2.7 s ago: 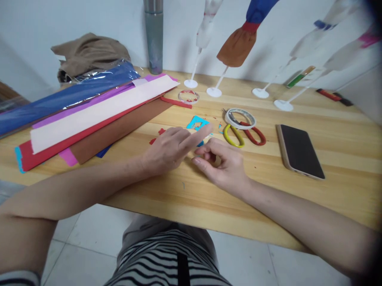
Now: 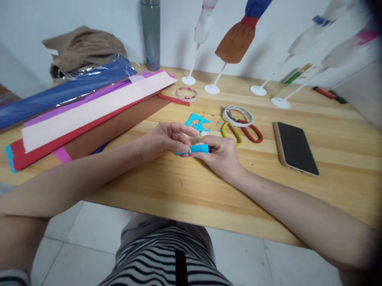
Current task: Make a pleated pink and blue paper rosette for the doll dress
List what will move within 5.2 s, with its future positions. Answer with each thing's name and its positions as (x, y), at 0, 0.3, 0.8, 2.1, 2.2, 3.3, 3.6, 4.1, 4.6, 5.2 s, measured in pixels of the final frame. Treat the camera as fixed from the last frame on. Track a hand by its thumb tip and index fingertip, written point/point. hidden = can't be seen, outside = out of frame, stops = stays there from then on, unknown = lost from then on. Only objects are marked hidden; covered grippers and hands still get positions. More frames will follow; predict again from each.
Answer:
pleated pink and blue paper rosette: (193, 149) (191, 159) (191, 160) (194, 151) (193, 151) (192, 150) (193, 146) (192, 141) stops
left hand: (191, 154)/(196, 138) (188, 162)/(193, 147) (189, 163)/(200, 143) (189, 145)/(215, 128) (188, 146)/(213, 129) (186, 147)/(206, 130) (186, 145)/(201, 128) (195, 145)/(192, 124) stops
right hand: (186, 149)/(199, 158) (191, 157)/(192, 155) (190, 146)/(198, 152) (195, 152)/(199, 160) (194, 153)/(198, 160) (189, 153)/(191, 149) (195, 148)/(198, 152) (193, 145)/(196, 146) (190, 144)/(192, 147) (187, 147)/(192, 151)

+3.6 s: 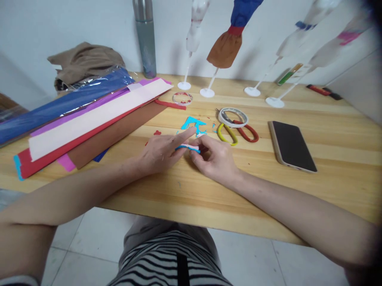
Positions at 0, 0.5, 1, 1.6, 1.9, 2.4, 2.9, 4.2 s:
pleated pink and blue paper rosette: (189, 148) (188, 143) (186, 140) (186, 142) (185, 144) (188, 139) (186, 140) (190, 144)
left hand: (183, 148)/(196, 131) (191, 147)/(188, 127) (192, 149)/(190, 124) (192, 147)/(188, 125) (189, 148)/(188, 126) (191, 141)/(186, 124) (191, 142)/(184, 124) (192, 152)/(196, 126)
right hand: (192, 150)/(194, 153) (189, 147)/(192, 149) (186, 147)/(189, 149) (183, 150)/(189, 153) (186, 144)/(194, 150) (183, 150)/(195, 154) (187, 144)/(196, 153) (184, 148)/(196, 149)

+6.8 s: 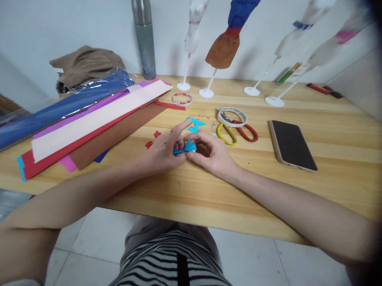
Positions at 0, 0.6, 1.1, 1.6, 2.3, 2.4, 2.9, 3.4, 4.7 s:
pleated pink and blue paper rosette: (187, 147) (192, 138) (190, 139) (188, 143) (185, 148) (185, 148) (184, 150) (186, 141) (185, 148)
left hand: (182, 152)/(196, 123) (189, 145)/(189, 124) (191, 146)/(187, 142) (189, 148)/(187, 149) (182, 150)/(187, 148) (182, 150)/(191, 144) (182, 150)/(191, 135) (182, 139)/(185, 130) (189, 156)/(190, 128)
right hand: (185, 153)/(184, 144) (192, 140)/(200, 140) (187, 145)/(196, 142) (187, 145)/(194, 144) (194, 139)/(197, 143) (195, 140)/(195, 142) (190, 149)/(196, 151) (192, 143)/(200, 146) (188, 148)/(192, 146)

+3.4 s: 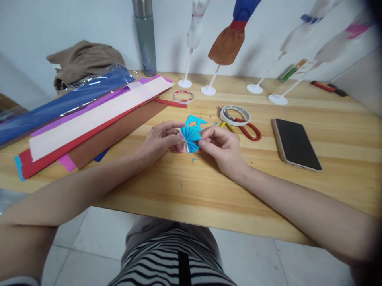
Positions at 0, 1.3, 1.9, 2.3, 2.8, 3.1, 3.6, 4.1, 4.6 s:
pleated pink and blue paper rosette: (189, 140) (187, 147) (187, 150) (185, 150) (184, 151) (185, 150) (184, 149) (187, 150) (186, 150)
left hand: (184, 138)/(187, 128) (191, 155)/(193, 126) (188, 159)/(195, 129) (188, 158)/(195, 131) (186, 158)/(195, 132) (186, 157)/(194, 130) (184, 157)/(192, 131) (185, 154)/(190, 128) (186, 161)/(194, 134)
right hand: (195, 142)/(202, 144) (190, 147)/(195, 145) (192, 145)/(197, 142) (190, 151)/(196, 149) (190, 152)/(191, 153) (191, 149)/(195, 156) (190, 153)/(191, 153) (193, 151)/(197, 157) (194, 150)/(198, 156)

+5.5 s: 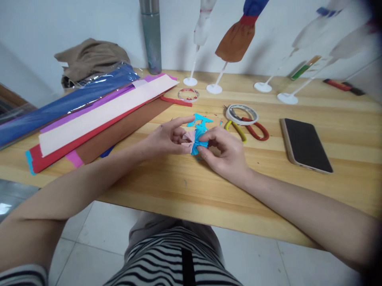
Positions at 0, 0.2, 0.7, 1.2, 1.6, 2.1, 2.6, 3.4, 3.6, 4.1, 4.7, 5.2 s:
pleated pink and blue paper rosette: (194, 142) (195, 139) (195, 125) (159, 104) (169, 111) (193, 129) (197, 120) (204, 105) (206, 101) (217, 139) (214, 143) (215, 136)
left hand: (192, 154)/(197, 120) (193, 154)/(197, 125) (198, 133)/(188, 112) (166, 105)/(159, 92) (174, 116)/(171, 97) (188, 131)/(200, 125) (212, 115)/(206, 124) (204, 98)/(203, 109) (205, 94)/(212, 97) (215, 139)/(234, 142) (210, 144)/(233, 144) (211, 137)/(231, 139)
right hand: (198, 145)/(200, 145) (198, 144)/(200, 144) (200, 137)/(199, 137) (197, 144)/(191, 144) (198, 140)/(193, 143) (211, 123)/(208, 121) (227, 105)/(224, 106) (223, 75)/(231, 91) (237, 67)/(240, 84) (232, 91)/(228, 96) (231, 90)/(231, 105) (238, 81)/(241, 94)

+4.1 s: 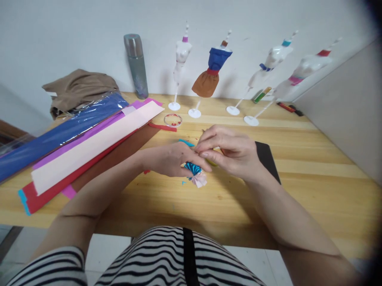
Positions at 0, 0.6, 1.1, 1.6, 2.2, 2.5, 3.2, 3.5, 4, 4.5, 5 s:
pleated pink and blue paper rosette: (196, 174) (194, 178) (194, 172) (195, 148) (195, 147) (194, 146) (193, 136) (193, 136) (192, 142) stops
left hand: (195, 174)/(207, 178) (191, 178)/(207, 180) (191, 173)/(205, 175) (193, 152)/(209, 127) (194, 154)/(208, 129) (194, 152)/(208, 127) (195, 145)/(200, 125) (197, 142)/(198, 128) (201, 144)/(198, 137) (199, 150)/(198, 140) (198, 151)/(196, 143)
right hand: (200, 150)/(196, 159) (199, 149)/(200, 158) (202, 145)/(206, 153) (208, 146)/(209, 154) (205, 147)/(204, 157) (202, 148)/(200, 159) (203, 148)/(191, 147) (199, 148)/(192, 145) (199, 147)/(197, 148) (201, 147)/(198, 150) (202, 145)/(201, 151)

